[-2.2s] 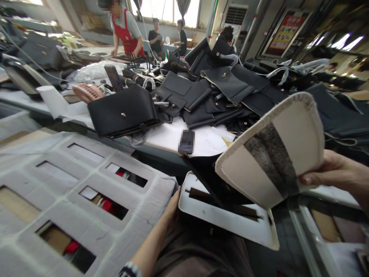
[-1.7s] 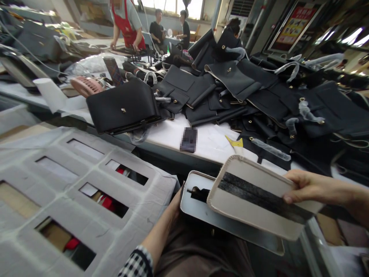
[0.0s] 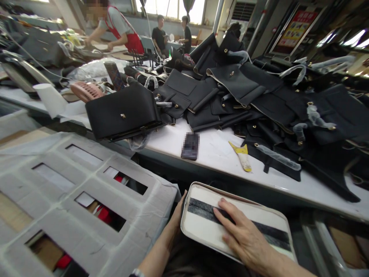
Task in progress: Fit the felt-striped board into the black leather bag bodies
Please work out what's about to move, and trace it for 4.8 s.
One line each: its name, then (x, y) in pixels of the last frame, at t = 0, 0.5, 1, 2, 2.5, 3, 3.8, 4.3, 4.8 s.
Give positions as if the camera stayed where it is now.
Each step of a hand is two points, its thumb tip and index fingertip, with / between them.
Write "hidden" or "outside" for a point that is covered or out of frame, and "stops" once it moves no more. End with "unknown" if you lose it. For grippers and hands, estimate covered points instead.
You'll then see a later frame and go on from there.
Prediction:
cream board with dark felt stripe: (238, 226) (241, 224) (244, 225) (248, 226) (247, 228) (250, 229) (247, 219) (244, 216) (242, 213)
black leather bag body: (208, 249) hidden hidden (227, 186) (229, 188) (231, 187) (228, 184) hidden hidden
right hand: (231, 230)/(220, 210) (204, 222)/(197, 200) (204, 223)/(197, 200) (202, 222)/(196, 203) (203, 223)/(196, 204) (203, 223)/(197, 204) (204, 218)/(201, 194) unknown

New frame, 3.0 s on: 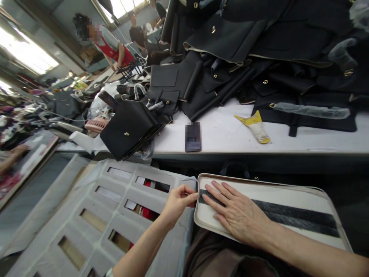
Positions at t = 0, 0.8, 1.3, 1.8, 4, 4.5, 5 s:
cream board with dark felt stripe: (268, 213) (262, 203) (258, 201) (254, 198) hidden hidden (254, 203)
black leather bag body: (238, 171) (235, 168) hidden hidden hidden hidden (258, 175)
left hand: (199, 194)/(195, 198) (204, 190)/(195, 188) unknown
right hand: (215, 213)/(203, 197) (215, 209)/(205, 187) unknown

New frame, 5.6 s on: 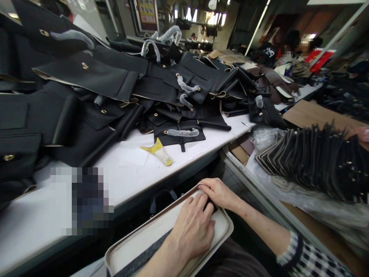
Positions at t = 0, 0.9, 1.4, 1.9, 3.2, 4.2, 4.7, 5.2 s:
cream board with dark felt stripe: (168, 239) (165, 241) (164, 239) (163, 239) (164, 248) (171, 241) (173, 247) (169, 245)
black leather bag body: (166, 200) (164, 203) (165, 201) (165, 200) (159, 208) (157, 208) (154, 214) (151, 212)
left hand: (213, 222)/(213, 216) (211, 231)/(215, 212) (215, 229)/(216, 208) (214, 228)/(215, 207) (205, 222)/(212, 208) (160, 262)/(164, 241) (156, 270)/(157, 252) (165, 266)/(157, 243)
right hand: (200, 185)/(201, 193) (220, 209)/(216, 200) (221, 208)/(215, 202) (222, 212)/(212, 202) (207, 203)/(215, 200) (207, 203)/(216, 205) (201, 213)/(199, 205) (190, 229)/(182, 222)

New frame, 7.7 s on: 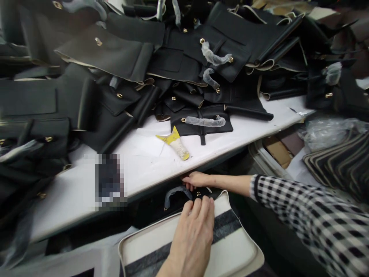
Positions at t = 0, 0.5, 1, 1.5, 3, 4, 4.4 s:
cream board with dark felt stripe: (190, 246) (191, 258) (186, 260) (182, 265) outside (184, 257) (182, 253)
black leather bag body: (187, 202) outside (166, 214) (163, 217) outside (168, 218) (163, 218)
left hand: (202, 223)/(212, 200) (175, 228)/(185, 215) (153, 231)/(160, 226) (151, 234)/(157, 231) (118, 252)/(128, 242) (140, 241)/(138, 233) (148, 234)/(143, 228)
right hand: (179, 178)/(184, 189) (172, 191)/(183, 203) (168, 204)/(180, 206) (162, 211)/(178, 212) (123, 245)/(141, 240) (200, 208)/(191, 202) (179, 217)/(172, 209)

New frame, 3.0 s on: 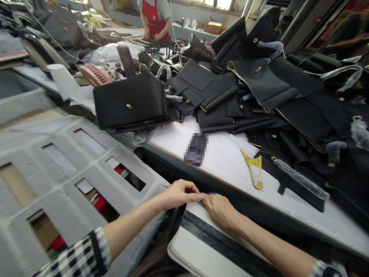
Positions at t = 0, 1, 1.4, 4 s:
cream board with dark felt stripe: (216, 246) (237, 253) (238, 249) (233, 254)
black leather bag body: (178, 219) (231, 214) (227, 210) (227, 213)
left hand: (203, 199)/(199, 198) (212, 207)/(203, 199) (216, 209)/(207, 200) outside
right hand: (200, 197)/(197, 204) (267, 238)/(250, 223) (245, 224)/(231, 211) outside

